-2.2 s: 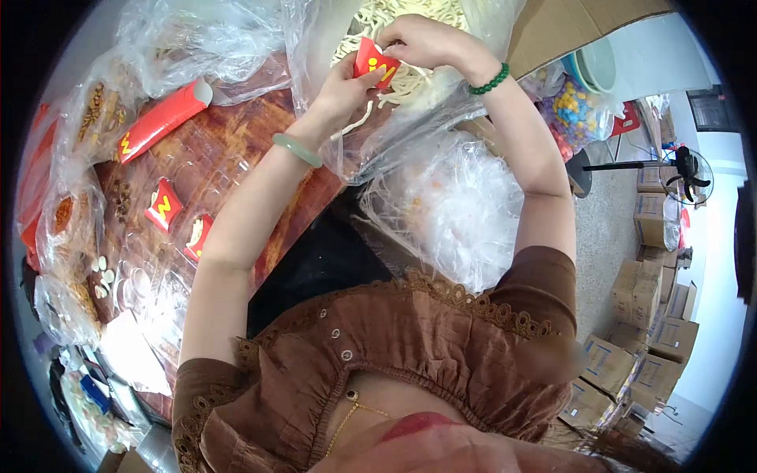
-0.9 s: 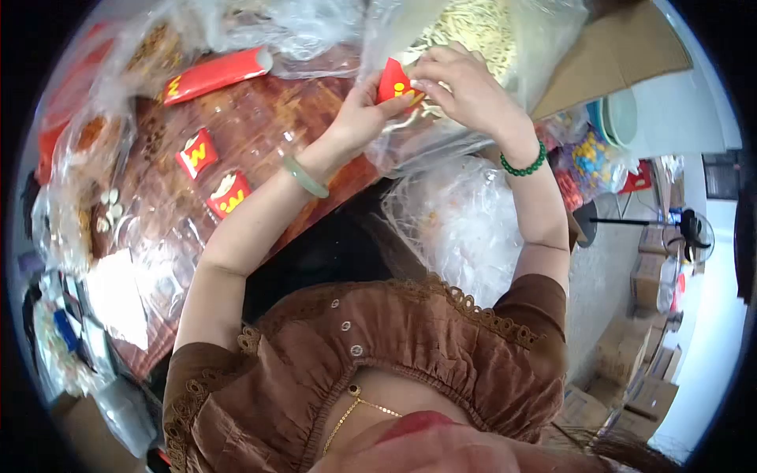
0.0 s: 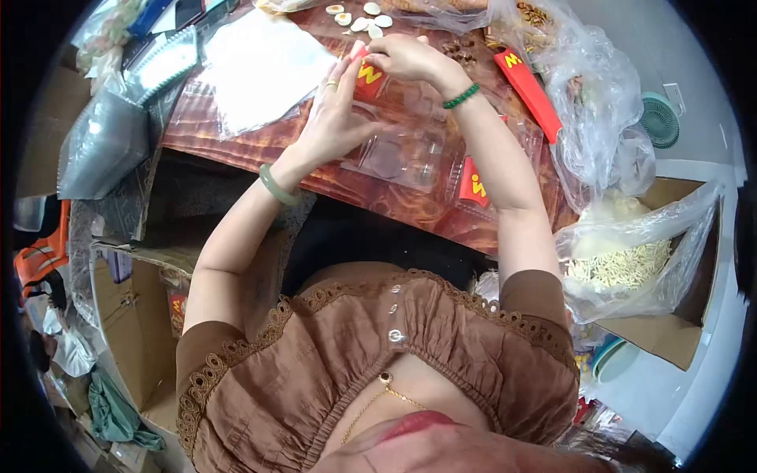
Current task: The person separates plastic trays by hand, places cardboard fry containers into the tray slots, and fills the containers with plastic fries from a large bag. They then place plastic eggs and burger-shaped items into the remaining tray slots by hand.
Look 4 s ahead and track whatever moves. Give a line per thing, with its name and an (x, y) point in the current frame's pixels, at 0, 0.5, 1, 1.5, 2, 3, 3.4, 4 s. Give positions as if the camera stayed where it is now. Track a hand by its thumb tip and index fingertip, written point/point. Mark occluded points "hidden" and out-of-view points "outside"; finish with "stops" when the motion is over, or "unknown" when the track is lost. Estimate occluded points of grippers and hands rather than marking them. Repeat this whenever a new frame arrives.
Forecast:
red cardboard fry container: hidden hidden hidden (571, 140) (601, 165) (577, 276) (586, 271) (593, 259)
bunch of plastic fries: hidden hidden hidden hidden hidden hidden (614, 267) (603, 255)
left hand: (386, 125)/(359, 57) (381, 109)/(377, 75) (541, 131)/(565, 113) (549, 142)/(571, 125) (606, 166)/(604, 162) (583, 278)/(580, 275) (592, 273)/(589, 268) (599, 264)/(598, 257)
right hand: (368, 57)/(372, 56) (363, 58)/(364, 48) (554, 144)/(556, 143) (578, 158)/(578, 154) (635, 249)/(639, 243) (581, 245)/(590, 245) (605, 261)/(610, 262) (602, 260)/(606, 252)

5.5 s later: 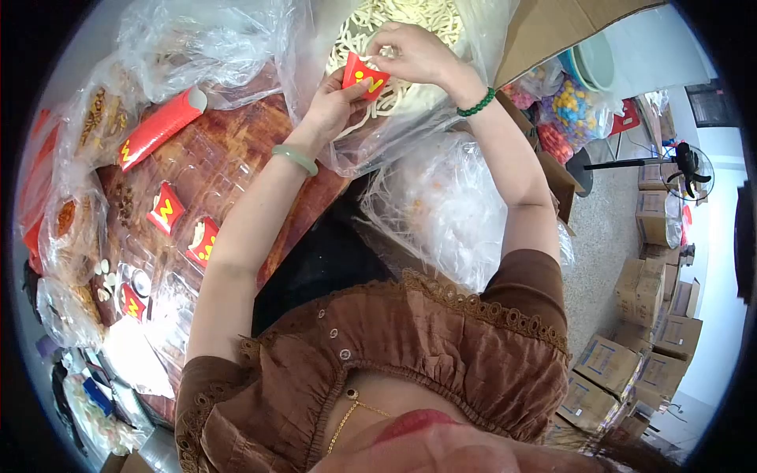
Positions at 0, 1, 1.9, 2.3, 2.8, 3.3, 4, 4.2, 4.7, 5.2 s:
red cardboard fry container: (364, 80) (354, 81) (364, 102) (362, 106) (325, 121) (193, 212) (166, 359) (176, 352) (168, 347) (168, 347)
bunch of plastic fries: (371, 61) (361, 56) (373, 81) (370, 82) (326, 90) (176, 180) (161, 320) (163, 341) (157, 334) (157, 334)
left hand: (368, 80)/(366, 69) (353, 82)/(355, 68) (362, 101)/(367, 84) (360, 104)/(364, 90) (332, 124)/(326, 101) (203, 207)/(193, 186) (189, 352)/(146, 376) (195, 347)/(158, 363) (145, 356)/(123, 360) (106, 277)/(101, 271)
right hand: (377, 61)/(376, 50) (394, 50)/(393, 51) (383, 72)/(374, 63) (374, 70)/(368, 61) (347, 102)/(335, 93) (183, 199)/(167, 197) (156, 355)/(155, 346) (163, 353)/(158, 347) (109, 295)/(108, 291) (105, 265)/(103, 256)

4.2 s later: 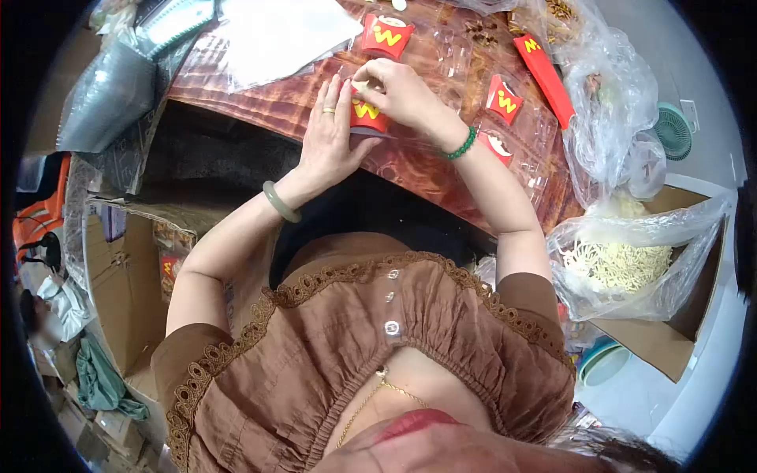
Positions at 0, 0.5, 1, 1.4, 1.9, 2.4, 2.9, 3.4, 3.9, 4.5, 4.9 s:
plastic egg: hidden hidden hidden hidden (420, 20) (424, 89) (416, 89) (409, 89) stops
plastic egg: hidden hidden hidden hidden (406, 3) (384, 67) (459, 94) (528, 101) stops
plastic egg: hidden hidden hidden hidden hidden (380, 86) (427, 110) (482, 169) (507, 155) (519, 163) (516, 153)
left hand: (375, 140)/(349, 81) (357, 60)/(351, 19) outside outside (415, 0)/outside (383, 56)/(398, 58) (457, 83)/(459, 84) (493, 159)/(499, 149) (514, 135)/(513, 125) (491, 203)/(507, 205) (512, 141)/(539, 135)
right hand: (357, 89)/(359, 79) (429, 14)/(426, 10) outside (429, 32)/(430, 25) (432, 1)/outside (427, 79)/(423, 75) (474, 95)/(467, 89) (532, 104)/(534, 102) (514, 160)/(514, 154) (528, 167)/(532, 165) (537, 212)/(561, 200)

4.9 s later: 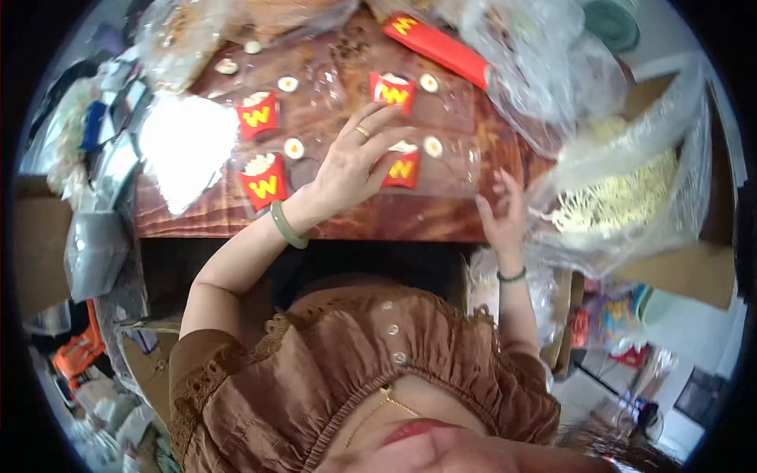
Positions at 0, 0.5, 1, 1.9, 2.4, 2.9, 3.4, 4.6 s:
handful of yellow toy food wedges: hidden hidden hidden hidden (185, 28) (177, 27) (256, 133) (257, 179)
colorful toy food wedge: hidden hidden hidden hidden hidden hidden (267, 110) (287, 102)
left hand: (389, 152)/(410, 130) outside (175, 44)/(178, 38) (211, 22)/(206, 17) (172, 14)/(184, 7) (159, 23)/(171, 12) (238, 104)/(257, 98) (242, 149)/(269, 140)
right hand: (483, 196)/(502, 171) (496, 199)/(511, 180) (502, 200)/(513, 181) (487, 194)/(497, 176) (486, 193)/(492, 180) (501, 204)/(506, 188) (272, 117)/(259, 99) (287, 99)/(286, 91)

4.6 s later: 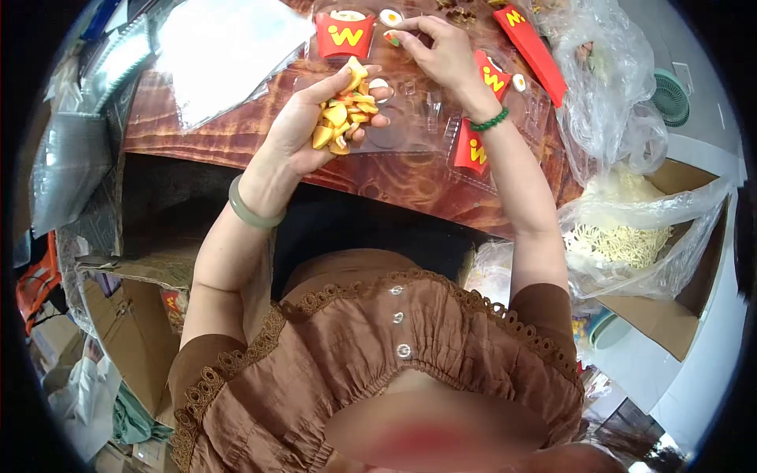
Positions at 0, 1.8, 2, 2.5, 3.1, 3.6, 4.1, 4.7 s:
handful of yellow toy food wedges: (344, 112) (309, 60) (321, 58) (300, 51) (302, 48) (325, 48) (315, 41) (314, 45)
colorful toy food wedge: hidden hidden hidden hidden hidden (349, 39) (392, 40) (383, 51)
left hand: (343, 68)/(375, 72) (305, 26)/(343, 27) (312, 26)/(347, 30) (296, 29)/(326, 30) (298, 22)/(329, 23) (318, 19)/(352, 21) (309, 17)/(341, 18) (307, 22)/(337, 23)

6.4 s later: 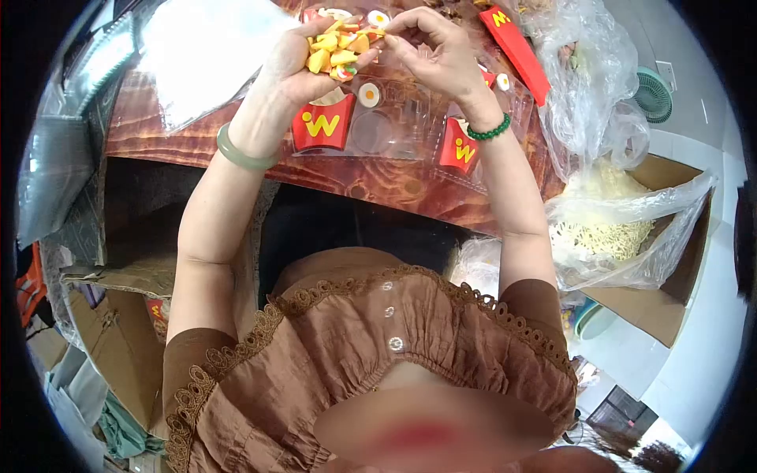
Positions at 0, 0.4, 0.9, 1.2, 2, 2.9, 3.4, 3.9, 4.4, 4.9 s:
handful of yellow toy food wedges: (337, 51) (324, 48) (324, 41) (335, 35) (333, 44) (330, 35) (317, 41) (332, 65) (328, 176) (342, 167)
colorful toy food wedge: (375, 32) (387, 37) (384, 55) (384, 56) (384, 58) (384, 58) (384, 58) (384, 58) (384, 58) hidden
colorful toy food wedge: hidden hidden hidden (346, 54) (403, 36) (391, 53) (391, 53) (391, 53) (391, 53) hidden
colorful toy food wedge: hidden hidden hidden hidden hidden (387, 17) (383, 41) hidden hidden hidden
colorful toy food wedge: hidden hidden hidden hidden hidden hidden hidden (360, 66) (378, 131) (374, 120)
left hand: (322, 18)/(354, 22) (312, 17)/(341, 21) (307, 15)/(335, 15) (320, 12)/(350, 11) (317, 21)/(355, 22) (313, 14)/(344, 12) (301, 21)/(334, 19) (310, 41)/(342, 41) (314, 142)/(353, 134) (324, 135)/(358, 125)
right hand: (383, 42)/(389, 29) (400, 42)/(398, 32) (384, 48)/(385, 39) (363, 59)/(357, 44) (415, 36)/(410, 28) (391, 43)/(389, 30) (389, 41)/(393, 35) (397, 51)/(394, 43) (387, 117)/(384, 110) (379, 145)/(375, 141)

